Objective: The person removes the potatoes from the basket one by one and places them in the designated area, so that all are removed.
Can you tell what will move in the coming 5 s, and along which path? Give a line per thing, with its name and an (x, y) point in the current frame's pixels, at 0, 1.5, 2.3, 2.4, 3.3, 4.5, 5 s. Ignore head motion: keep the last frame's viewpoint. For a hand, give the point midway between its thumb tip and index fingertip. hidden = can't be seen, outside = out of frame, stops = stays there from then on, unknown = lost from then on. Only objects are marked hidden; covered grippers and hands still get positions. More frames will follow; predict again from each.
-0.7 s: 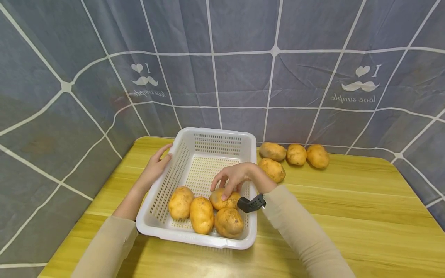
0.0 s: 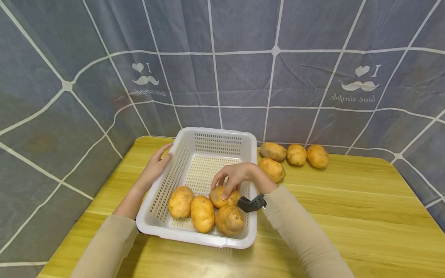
oval yellow-brown potato: (225, 197) (225, 179) (234, 172) (235, 172) (243, 171) (269, 172) (278, 174)
right hand: (214, 195) (217, 174) (227, 166) (228, 166) (238, 164) (265, 165) (275, 166)

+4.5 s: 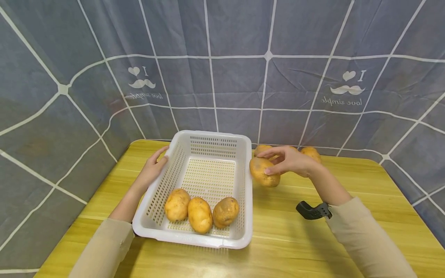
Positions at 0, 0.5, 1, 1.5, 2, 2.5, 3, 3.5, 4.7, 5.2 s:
oval yellow-brown potato: (264, 171) (273, 173) (283, 173) (288, 175) (291, 180) (293, 182) (295, 183) (294, 181) stops
right hand: (260, 165) (270, 166) (278, 168) (282, 169) (287, 172) (290, 174) (292, 175) (290, 174) (289, 170) (289, 163)

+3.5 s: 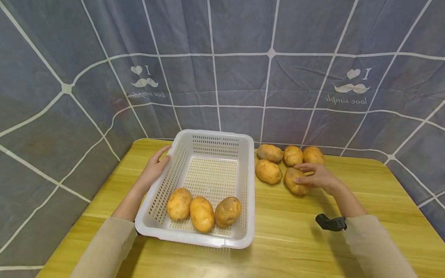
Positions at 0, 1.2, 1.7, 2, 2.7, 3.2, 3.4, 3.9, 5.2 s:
right hand: (293, 174) (292, 170) (292, 163) (286, 161) (257, 166) (240, 173) (233, 177) (220, 191) (220, 211)

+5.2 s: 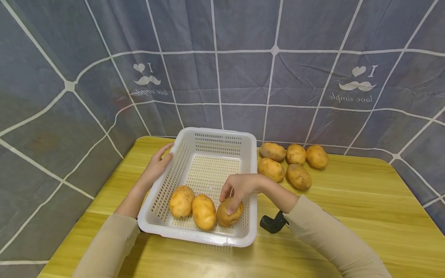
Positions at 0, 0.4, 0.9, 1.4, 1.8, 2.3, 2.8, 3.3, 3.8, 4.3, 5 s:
brownish potato with dark patches: (230, 212) (230, 212) (230, 209) (230, 207) (230, 204) (230, 201) (230, 196) (232, 190) (237, 183) (243, 177) (253, 174)
right hand: (223, 210) (223, 208) (224, 206) (224, 203) (224, 201) (226, 196) (228, 190) (232, 184) (239, 178) (245, 172) (256, 170)

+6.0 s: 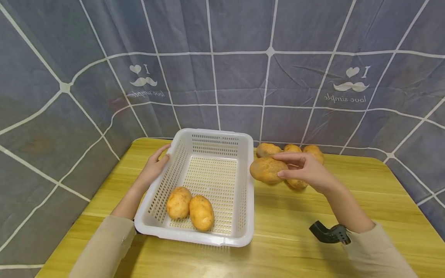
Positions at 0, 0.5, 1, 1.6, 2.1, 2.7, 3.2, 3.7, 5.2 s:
brownish potato with dark patches: (269, 170) (281, 167) (291, 167) (299, 166) (306, 166) (316, 168) (321, 171) (324, 175) (324, 181)
right hand: (274, 166) (287, 163) (296, 162) (305, 163) (312, 163) (321, 165) (326, 168) (330, 172) (328, 177)

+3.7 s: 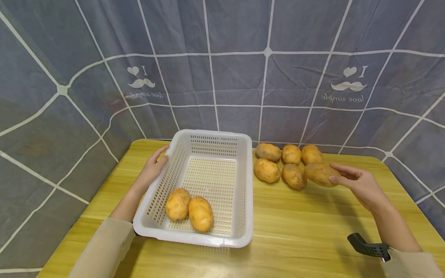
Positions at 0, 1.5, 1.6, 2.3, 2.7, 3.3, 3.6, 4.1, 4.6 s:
right hand: (329, 172) (327, 177) (327, 177) (324, 176) (322, 175) (325, 174) (326, 173) (318, 168) (306, 164)

